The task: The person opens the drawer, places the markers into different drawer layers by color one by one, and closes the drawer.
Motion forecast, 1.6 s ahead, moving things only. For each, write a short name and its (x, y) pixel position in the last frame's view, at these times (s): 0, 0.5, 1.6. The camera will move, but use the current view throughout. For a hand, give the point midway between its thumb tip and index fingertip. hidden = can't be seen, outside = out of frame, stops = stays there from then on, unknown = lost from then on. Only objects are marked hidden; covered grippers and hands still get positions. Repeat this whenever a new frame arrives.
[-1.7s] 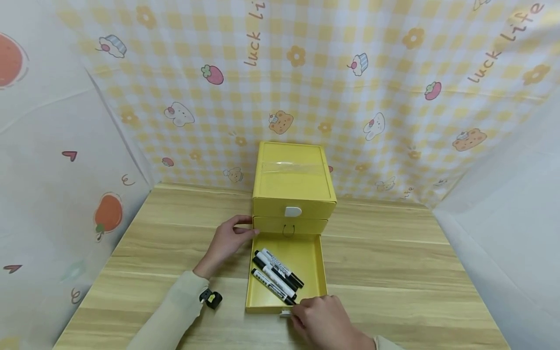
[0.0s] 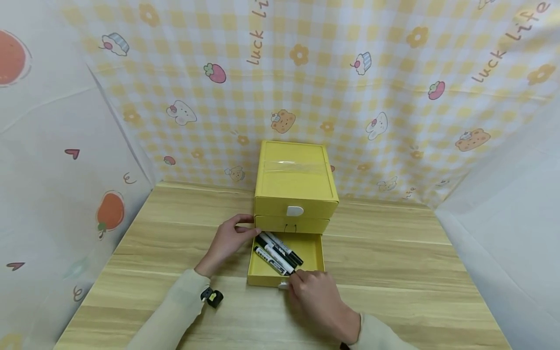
yellow drawer with white handle: (286, 259) (287, 251) (285, 240)
right hand: (289, 287) (292, 269) (291, 247)

